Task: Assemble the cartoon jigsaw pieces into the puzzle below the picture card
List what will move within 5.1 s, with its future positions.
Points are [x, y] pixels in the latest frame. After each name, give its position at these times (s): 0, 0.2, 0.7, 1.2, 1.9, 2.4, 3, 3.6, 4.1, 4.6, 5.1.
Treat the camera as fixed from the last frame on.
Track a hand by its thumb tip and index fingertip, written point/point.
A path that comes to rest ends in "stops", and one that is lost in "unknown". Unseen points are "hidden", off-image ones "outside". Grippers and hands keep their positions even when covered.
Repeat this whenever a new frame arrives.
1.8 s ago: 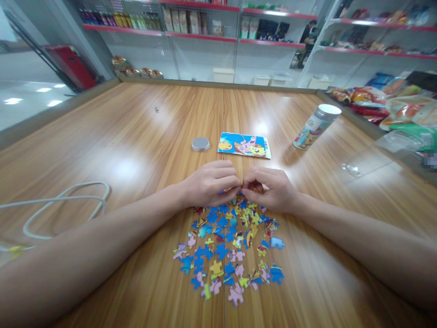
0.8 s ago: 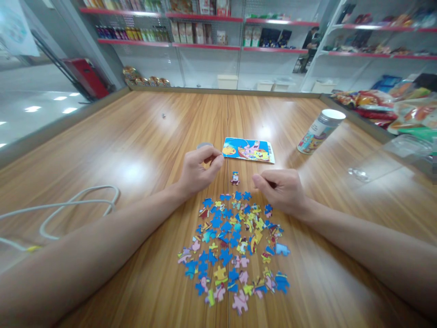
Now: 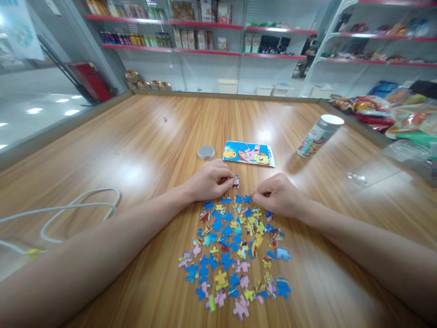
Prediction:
left hand: [236, 180]/[234, 186] [236, 180]/[234, 185] [237, 182]/[233, 187] [234, 182]/[235, 187] [238, 181]/[232, 188] [236, 181]/[232, 188] [236, 181]/[232, 188] [227, 169]/[233, 167] [232, 173]/[237, 141] [240, 204]/[247, 167] [222, 181]/[215, 187]
right hand: [257, 195]/[273, 202] [254, 194]/[272, 206] [251, 195]/[272, 206] [250, 209]/[273, 218] [242, 231]/[263, 234] [246, 232]/[266, 236] [247, 231]/[268, 236] [257, 173]/[252, 162] [274, 171]/[257, 151] [259, 197]/[258, 157] [261, 193]/[274, 191]

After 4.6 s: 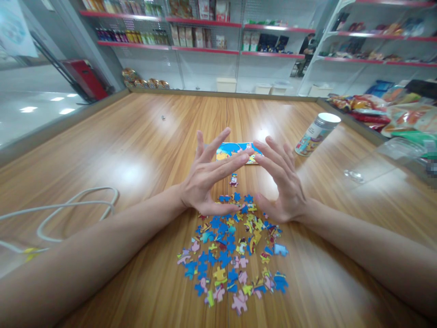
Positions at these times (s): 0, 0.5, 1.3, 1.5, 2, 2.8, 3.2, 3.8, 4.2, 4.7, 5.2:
pink and white face puzzle pieces: [234, 180] [234, 180] [234, 180] [234, 181] [238, 181] [242, 182] [243, 182] [242, 181] stops
blue puzzle piece with pink tip: [267, 210] [267, 210] [255, 195] [256, 188] [250, 183] [248, 184] [247, 184] [248, 184] [246, 181] [247, 173] [249, 182]
left hand: [239, 202]/[245, 165] [221, 179]/[213, 185] [226, 178]/[221, 183] [230, 179]/[234, 175] [234, 183]/[239, 184] [237, 186]/[245, 185] [237, 187]/[248, 184] [237, 184]/[249, 179] [231, 180]/[241, 183] stops
right hand: [257, 194]/[256, 155] [259, 191]/[272, 188] [256, 197]/[259, 193] [253, 183]/[266, 187] [253, 187]/[251, 181] [252, 185]/[251, 181] [251, 185]/[251, 181] [252, 185]/[250, 181] [251, 182]/[256, 183] [252, 178]/[247, 168] [252, 185]/[247, 179]

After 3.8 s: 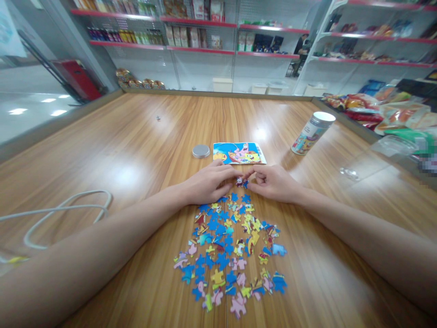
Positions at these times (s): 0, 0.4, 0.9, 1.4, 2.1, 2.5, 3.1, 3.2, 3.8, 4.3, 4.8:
blue puzzle piece with pink tip: [245, 184] [244, 181] [244, 173] [246, 181] [243, 182] [243, 181] [242, 181] [242, 182] stops
left hand: [234, 184]/[246, 179] [229, 180]/[238, 183] [228, 180]/[238, 183] [228, 180]/[239, 184] [228, 181]/[239, 184] [226, 183]/[238, 186] [226, 182]/[239, 185] [226, 182]/[239, 185] [224, 181]/[238, 185] stops
right hand: [249, 185]/[247, 181] [248, 182]/[253, 183] [249, 178]/[244, 168] [249, 184]/[244, 179] [245, 184]/[240, 178] [241, 185]/[245, 181] [240, 184]/[245, 180] [241, 186]/[245, 180] [244, 184]/[240, 176] [244, 185]/[243, 179] [244, 189]/[242, 181]

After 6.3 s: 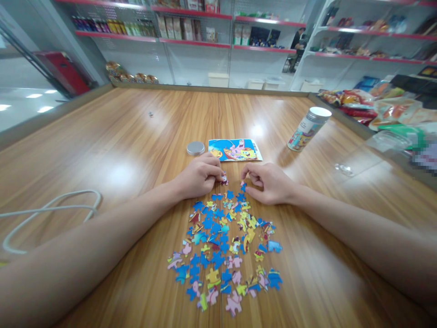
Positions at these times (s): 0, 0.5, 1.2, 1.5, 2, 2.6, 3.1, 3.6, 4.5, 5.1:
pink and white face puzzle pieces: [224, 179] [224, 179] [223, 179] [224, 179] [224, 179] [224, 178] [230, 177] [230, 173] stops
yellow and pink puzzle piece: [241, 290] [241, 290] [241, 290] [241, 290] [235, 285] [237, 283] [235, 193] [231, 177] [232, 180] [231, 181]
left hand: [217, 174]/[224, 184] [217, 174]/[221, 184] [217, 174]/[222, 184] [217, 174]/[222, 184] [217, 174]/[222, 184] [215, 173]/[222, 184] [216, 175]/[230, 181] [215, 173]/[232, 177] stops
right hand: [249, 189]/[244, 182] [252, 243]/[243, 243] [244, 279]/[231, 276] [242, 280]/[241, 278] [242, 272]/[240, 267] [240, 281]/[241, 272] [237, 190]/[236, 194] [239, 178]/[234, 178] [235, 177]/[237, 179] [235, 177]/[231, 178]

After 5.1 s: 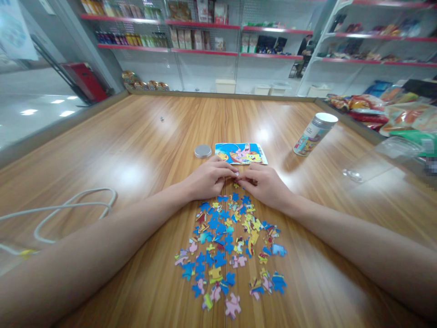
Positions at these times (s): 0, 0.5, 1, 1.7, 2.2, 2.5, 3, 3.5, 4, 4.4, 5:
pink puzzle piece: [232, 305] [232, 305] [232, 305] [232, 305] [232, 305] [233, 309] [237, 310] [224, 249] [235, 176] [229, 177] [231, 181]
left hand: [224, 178]/[239, 179] [224, 177]/[238, 179] [226, 179]/[239, 182] [228, 178]/[237, 184] [228, 176]/[236, 185] [231, 177]/[235, 186] [227, 177]/[235, 184] [223, 175]/[238, 177] [236, 175]/[235, 180] [229, 173]/[230, 180] [231, 181]/[230, 180]
right hand: [241, 180]/[236, 181] [240, 182]/[235, 183] [243, 190]/[238, 190] [272, 274]/[271, 284] [225, 318]/[232, 292] [236, 312]/[249, 297] [242, 291]/[245, 299] [233, 254]/[229, 249] [242, 175]/[239, 174] [244, 182]/[234, 177] [244, 182]/[235, 177]

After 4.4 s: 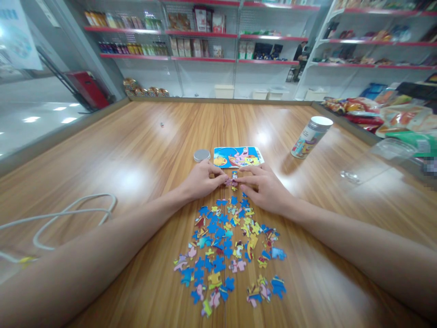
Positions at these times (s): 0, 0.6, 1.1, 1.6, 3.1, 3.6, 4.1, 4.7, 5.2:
left hand: [228, 176]/[228, 183] [230, 185]/[228, 183] [228, 186]/[229, 186] [228, 187]/[227, 186] [229, 186]/[232, 185] [230, 187]/[229, 185] [229, 176]/[226, 176] [229, 179]/[228, 179] [230, 185]/[232, 180]
right hand: [242, 185]/[233, 181] [243, 185]/[234, 181] [243, 185]/[234, 181] [243, 185]/[233, 181] [243, 186]/[232, 186] [246, 190]/[232, 195] stops

